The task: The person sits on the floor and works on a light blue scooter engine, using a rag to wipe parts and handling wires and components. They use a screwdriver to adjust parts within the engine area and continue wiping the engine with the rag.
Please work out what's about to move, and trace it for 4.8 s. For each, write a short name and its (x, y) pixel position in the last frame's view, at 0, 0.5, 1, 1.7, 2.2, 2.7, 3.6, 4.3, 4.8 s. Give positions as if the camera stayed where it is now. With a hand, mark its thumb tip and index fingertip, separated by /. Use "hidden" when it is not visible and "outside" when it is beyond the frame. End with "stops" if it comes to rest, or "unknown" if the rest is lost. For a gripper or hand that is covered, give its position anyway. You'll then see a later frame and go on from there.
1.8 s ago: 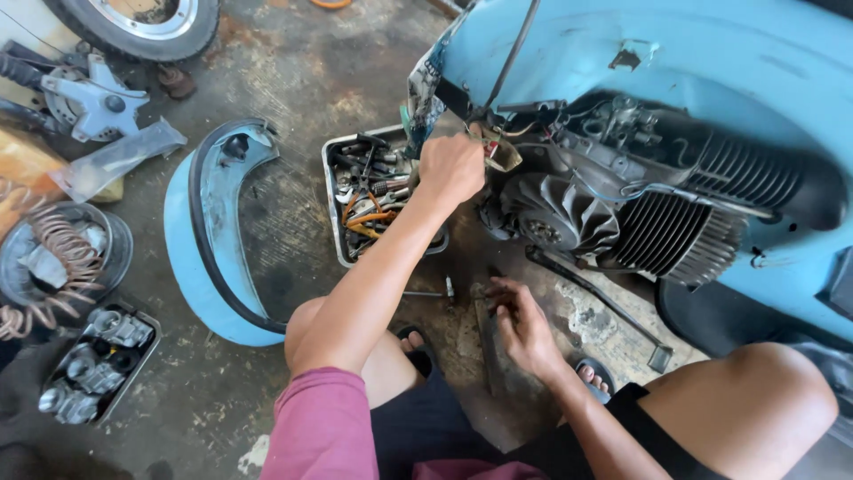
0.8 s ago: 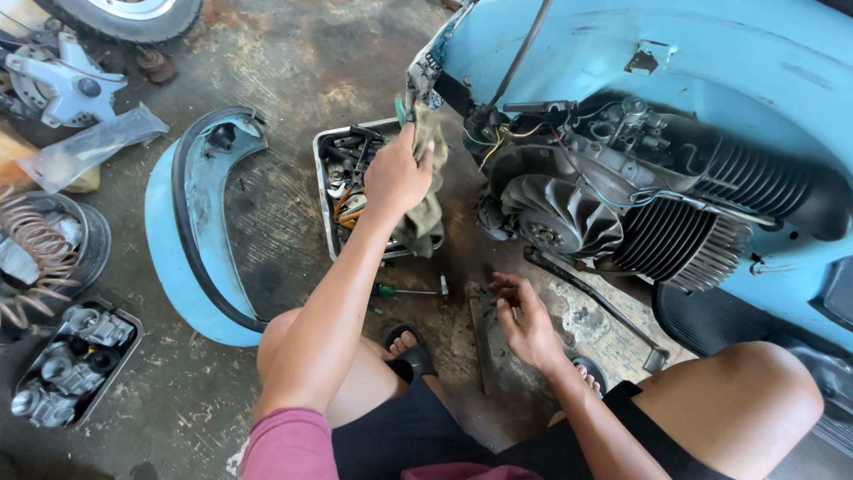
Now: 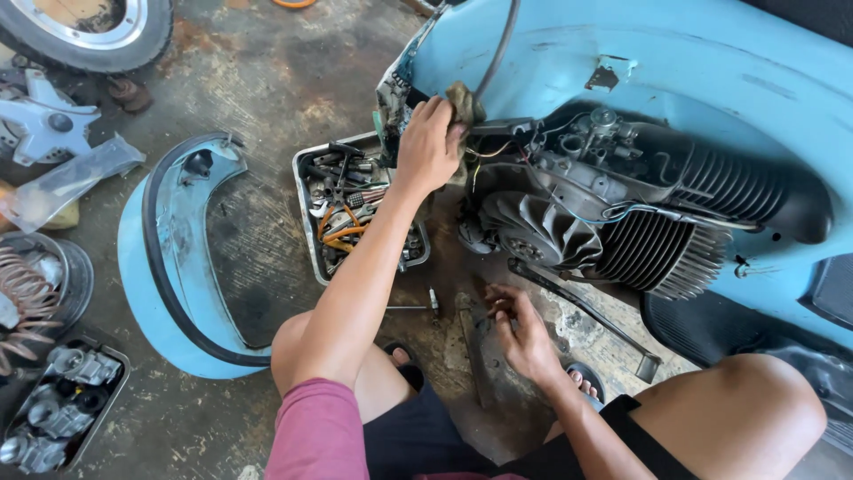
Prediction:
dirty olive rag: (460, 117) (438, 128) (463, 83) (419, 112) (457, 90) (468, 92) (451, 99) (438, 183) (473, 184)
black spark plug cable: (501, 48) (501, 48) (501, 48) (501, 48) (501, 48) (501, 15) outside (566, 48) (655, 19)
left hand: (464, 122)/(457, 120) (419, 101)/(436, 111) (473, 94)/(461, 91) (402, 53)/(421, 66) (465, 96)/(464, 92) (479, 105)/(476, 98) (472, 98)/(453, 97) (480, 153)/(466, 100) (500, 124)/(488, 61)
right hand: (501, 314)/(493, 286) (506, 312)/(499, 284) (508, 313)/(500, 282) (511, 318)/(502, 284) (519, 59)/(541, 13) outside outside (608, 4)/outside (597, 51)/(598, 39)

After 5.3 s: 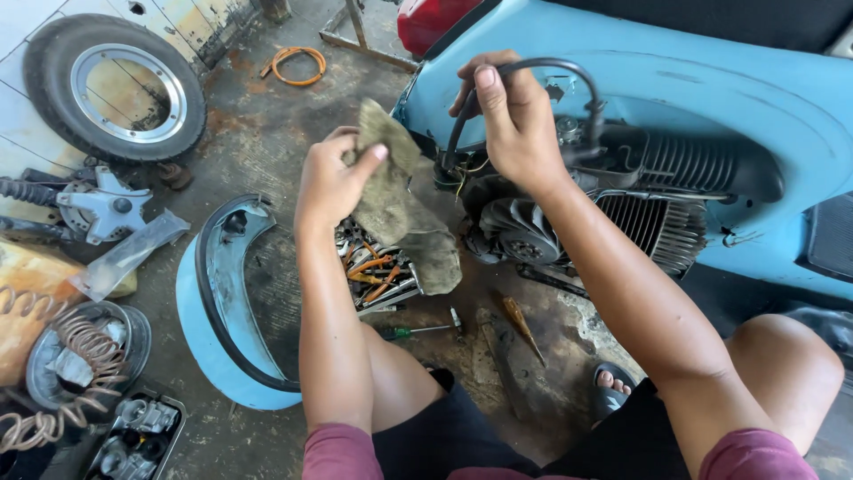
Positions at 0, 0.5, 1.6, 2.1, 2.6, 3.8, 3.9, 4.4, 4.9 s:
dirty olive rag: (397, 200) (417, 92) (437, 126) (436, 147) (447, 161) (328, 161) (322, 153) (361, 190) (374, 180)
black spark plug cable: (522, 64) (494, 26) (383, 97) (390, 97) (396, 96) (462, 86) (494, 96) (569, 130) (587, 212)
left hand: (383, 155)/(381, 154) (443, 115)/(437, 104) (448, 133)/(441, 107) (440, 145)/(437, 139) (442, 164)/(440, 126) (306, 138)/(307, 131) (305, 140)/(307, 133) (344, 155)/(337, 142) (364, 155)/(352, 138)
right hand: (479, 75)/(465, 74) (498, 34)/(467, 66) (458, 31)/(444, 56) unknown

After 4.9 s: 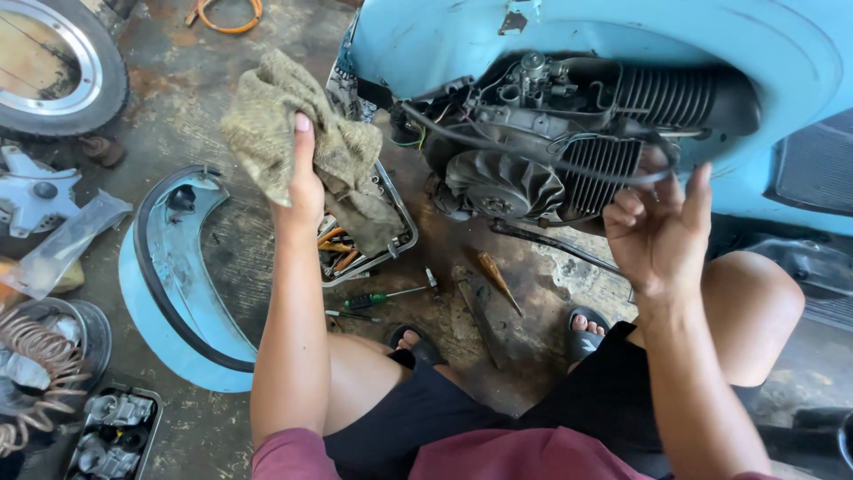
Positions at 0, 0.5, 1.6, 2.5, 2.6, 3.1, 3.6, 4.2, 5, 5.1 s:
dirty olive rag: (320, 149) (378, 162) (453, 192) (424, 177) (434, 205) (462, 237) (475, 216) (511, 238) (461, 217) (435, 217)
black spark plug cable: (553, 161) (498, 220) (494, 230) (470, 213) (480, 212) (481, 209) (492, 223) (465, 220) (467, 254) (422, 177)
left hand: (303, 122)/(286, 103) (377, 147)/(371, 119) (486, 195)/(487, 193) (436, 163)/(460, 167) (450, 170)/(463, 180) (474, 199)/(461, 190) (473, 207)/(481, 208) (504, 245)/(511, 208) (452, 205)/(455, 185) (410, 159)/(378, 139)
right hand: (706, 168)/(657, 158) (598, 217)/(574, 228) (511, 255)/(514, 243) (475, 227)/(491, 204) (486, 223)/(489, 202) (506, 224)/(481, 216) (511, 236)/(500, 219) (548, 221)/(547, 221) (482, 296)/(491, 259) (475, 309)/(476, 256)

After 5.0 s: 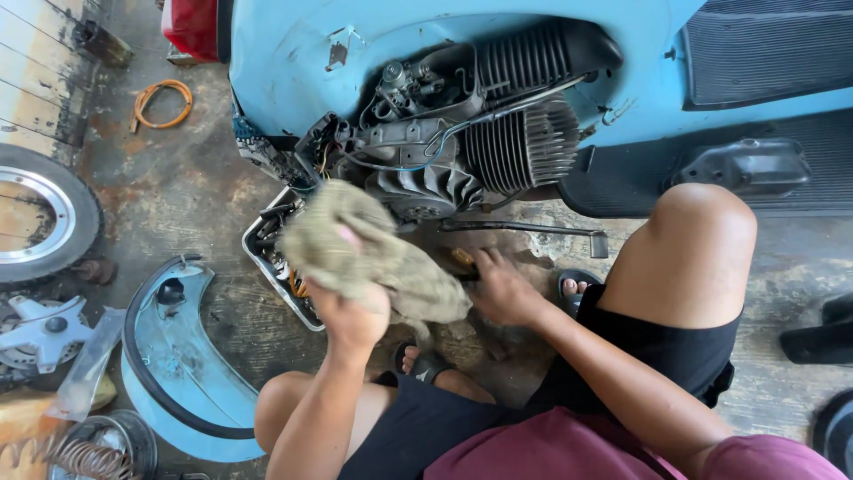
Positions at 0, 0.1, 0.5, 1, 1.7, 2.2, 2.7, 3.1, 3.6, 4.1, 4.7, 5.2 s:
dirty olive rag: (373, 256) (358, 260) (370, 238) (553, 173) (507, 166) (513, 176) (518, 189) (521, 177) (510, 197) (511, 192) (508, 186) (564, 276)
black spark plug cable: (440, 267) (367, 210) (363, 212) stops
sleeved wire harness with blue wires: (456, 128) (456, 128) (456, 128) (456, 128) (454, 144) (460, 162) (453, 175) (453, 169) (450, 166) (453, 164) (444, 176) (463, 153)
left hand: (360, 248)/(358, 228) (310, 217)/(279, 207) (313, 221)/(318, 202) (483, 213)/(486, 176) (466, 215)/(466, 175) (465, 231)/(468, 194) (460, 229)/(461, 189) (457, 226)/(458, 184) (456, 209)/(455, 177) (462, 215)/(457, 177) (472, 222)/(474, 194) (536, 277)/(545, 235)
right hand: (467, 303)/(466, 264) (458, 320)/(445, 267) (494, 294)/(484, 291) (592, 137)/(607, 134) (520, 142)/(515, 114) (520, 154)/(512, 129) (476, 135)/(482, 126) (525, 129)/(540, 96) (464, 111)/(472, 124) (461, 117)/(477, 131) (507, 109)/(523, 122) (580, 238)/(556, 247)

